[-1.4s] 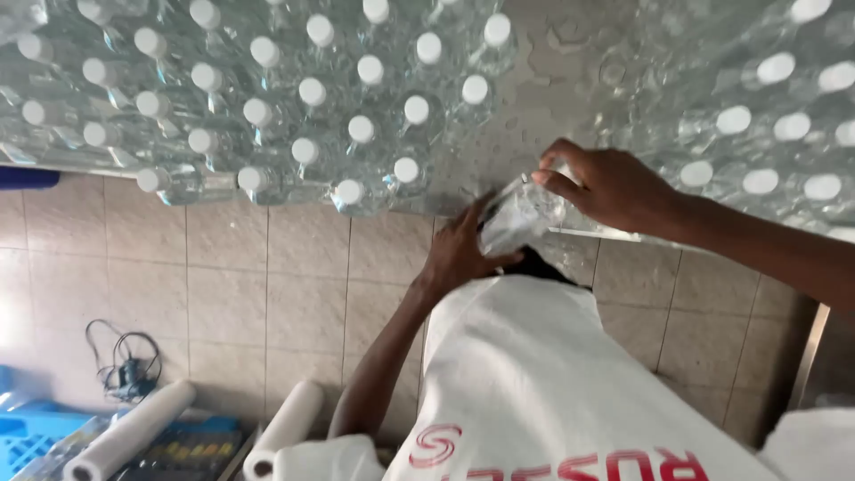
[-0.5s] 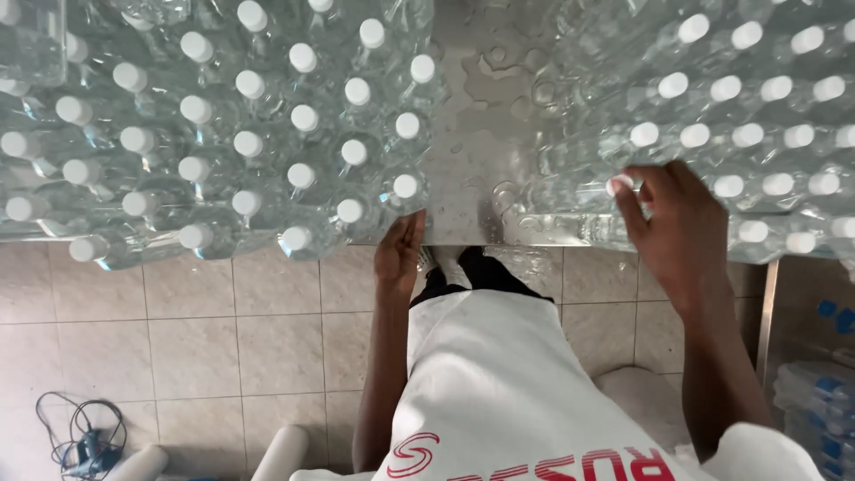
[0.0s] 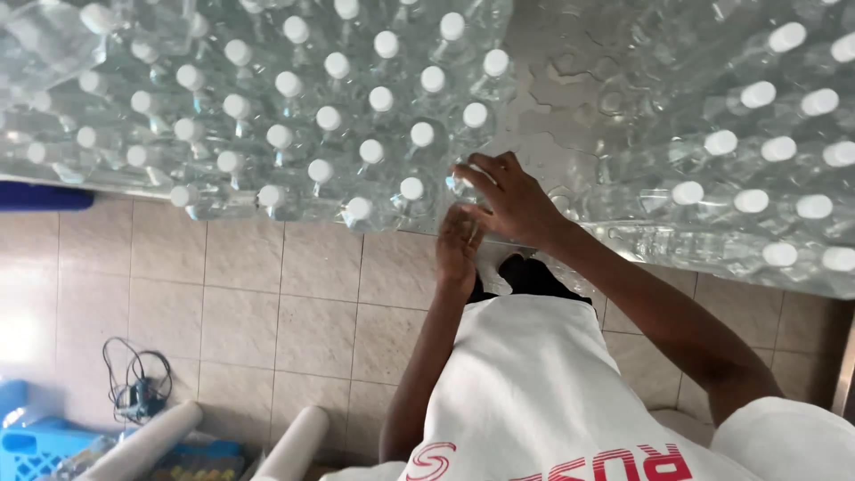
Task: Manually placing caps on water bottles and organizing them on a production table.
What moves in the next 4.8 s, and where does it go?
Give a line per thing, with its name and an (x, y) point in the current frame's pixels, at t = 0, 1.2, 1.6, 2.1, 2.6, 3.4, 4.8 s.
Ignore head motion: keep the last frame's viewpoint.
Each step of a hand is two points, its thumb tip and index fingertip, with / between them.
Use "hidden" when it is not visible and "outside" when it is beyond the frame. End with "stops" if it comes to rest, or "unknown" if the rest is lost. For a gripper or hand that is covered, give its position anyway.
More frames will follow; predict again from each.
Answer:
clear water bottle with white cap: (623, 204) (630, 223) (601, 234) (590, 253) (589, 233) (604, 284) (530, 256)
left hand: (462, 220)/(457, 202) (602, 262)/(600, 188) (594, 261)/(609, 226) (573, 291)/(569, 230) (574, 283)/(559, 215) (559, 311)/(576, 258) (533, 275)/(512, 227)
right hand: (466, 201)/(454, 167) (629, 232)/(642, 213) (662, 206)/(641, 165) (648, 228)/(685, 234) (656, 237)/(660, 194) (680, 316)/(682, 274) (549, 254)/(549, 235)

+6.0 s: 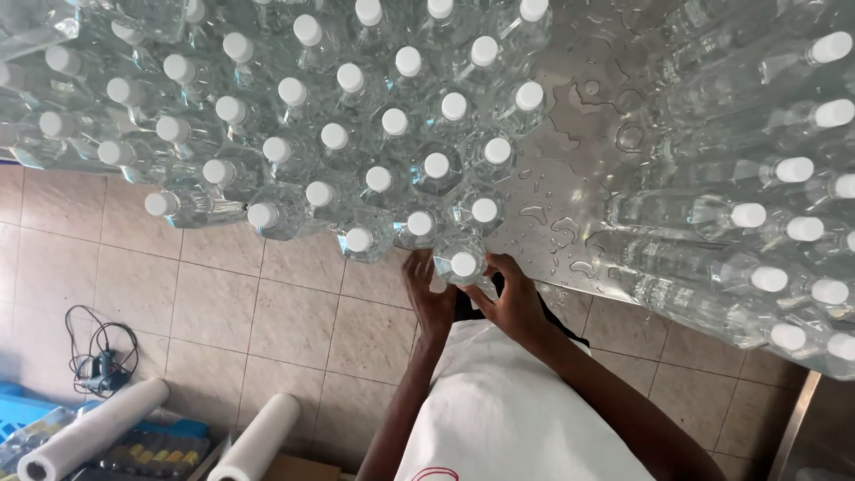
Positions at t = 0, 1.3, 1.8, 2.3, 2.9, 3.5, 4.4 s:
right hand: (470, 286)/(490, 257) (470, 280)/(490, 222) (563, 358)/(558, 336) (748, 443)/(749, 427) (745, 431)/(731, 406) (701, 243)/(738, 204) (745, 269)/(751, 223)

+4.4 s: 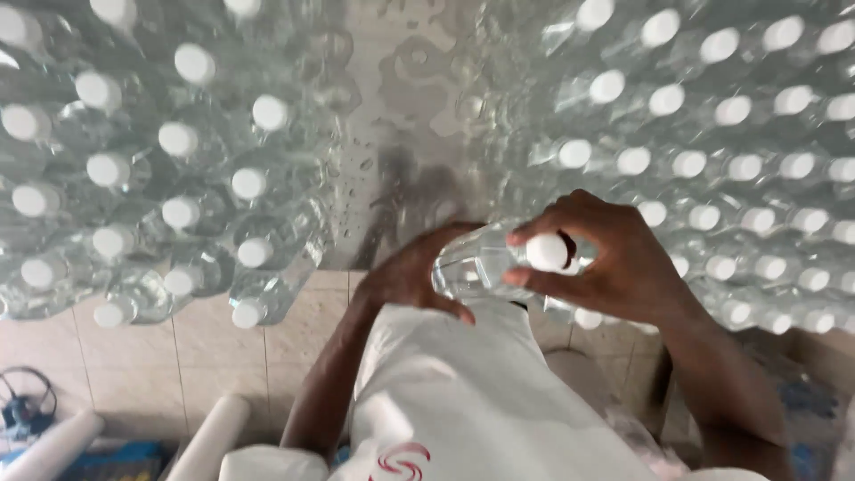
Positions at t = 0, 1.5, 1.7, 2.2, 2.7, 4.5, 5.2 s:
clear water bottle with white cap: (492, 262) (436, 244) (450, 263) (519, 333) (542, 289) (490, 267) (421, 237)
left hand: (472, 316)/(489, 220) (458, 244)/(450, 220) (461, 280)/(461, 229) (481, 343)/(508, 273) (493, 302)/(501, 240) (466, 279)/(453, 231) (436, 247)/(392, 189)
right hand: (510, 273)/(511, 224) (523, 214)/(518, 198) (539, 223)/(530, 191) (587, 292)/(577, 252) (599, 232)/(640, 235) (554, 184)/(595, 222) (431, 229)/(443, 191)

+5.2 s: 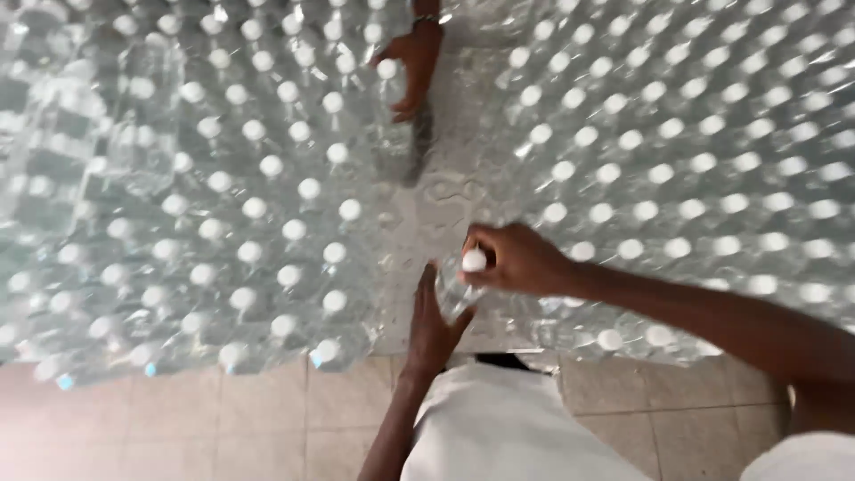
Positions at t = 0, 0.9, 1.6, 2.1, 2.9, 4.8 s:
clear water bottle with white cap: (458, 283) (391, 138) stops
clear water bottle with white cap: hidden (527, 226) (510, 258) (461, 287) (482, 296) (540, 281)
left hand: (472, 306)/(433, 265) (458, 340)/(445, 314) (500, 299)/(474, 245) (480, 285)/(467, 282) (495, 320)/(492, 283) (521, 314)/(494, 265)
right hand: (465, 277)/(470, 251) (448, 173)/(446, 151) (517, 264)/(526, 249) (561, 202)/(554, 185) (546, 247)/(522, 217) (580, 227)/(614, 249)

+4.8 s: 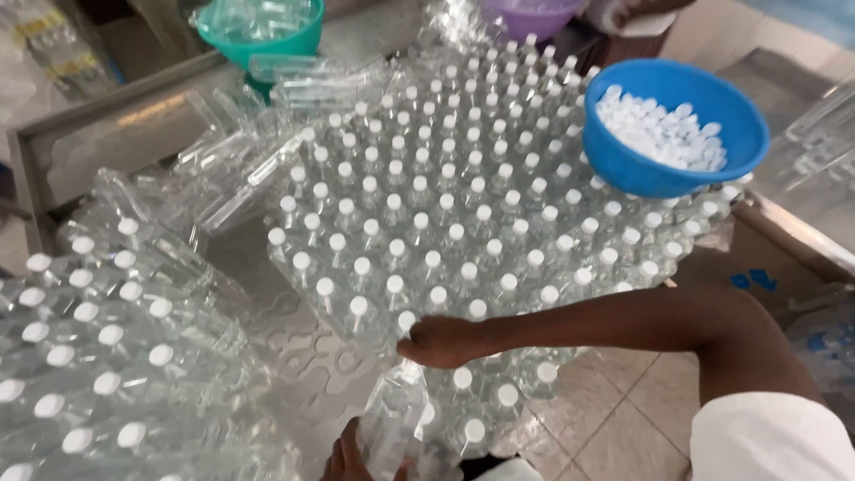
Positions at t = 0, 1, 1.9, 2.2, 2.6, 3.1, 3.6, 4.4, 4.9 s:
clear water bottle with white cap: (397, 417) (230, 418) (197, 411) stops
clear water bottle with white cap: (416, 422) (416, 422) (416, 422) (416, 422) (392, 464) outside outside outside outside
left hand: (412, 449)/(362, 420) outside outside/(371, 470) outside/(379, 464) outside/(371, 428) outside/(364, 478) outside outside outside
right hand: (402, 344)/(436, 346) (224, 401)/(230, 380) (401, 345)/(405, 332) (442, 437)/(425, 405) (407, 477)/(403, 453) (399, 465)/(383, 445) (391, 473)/(357, 447) outside/(382, 468) outside

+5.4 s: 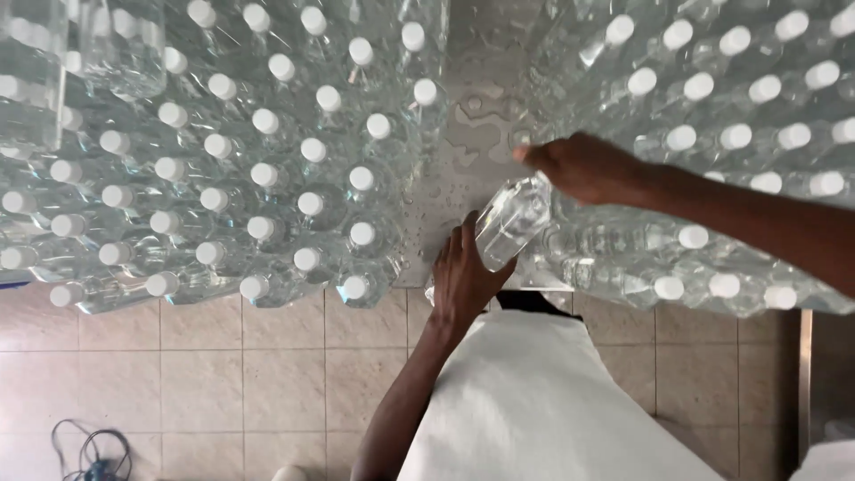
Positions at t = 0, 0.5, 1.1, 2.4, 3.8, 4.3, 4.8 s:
clear water bottle with white cap: (509, 224) (434, 190) (431, 177) stops
clear water bottle with white cap: (602, 201) (602, 201) (602, 201) (494, 243) (588, 340) (582, 344) (518, 281)
left hand: (514, 263)/(475, 212) (454, 203)/(451, 207) (438, 202)/(436, 197) (512, 270)/(500, 216) unknown
right hand: (522, 162)/(550, 197) (419, 166)/(427, 155) (666, 197)/(674, 179) (625, 201)/(633, 179) (611, 376)/(625, 309) (611, 341)/(621, 334) (587, 217)/(605, 266)

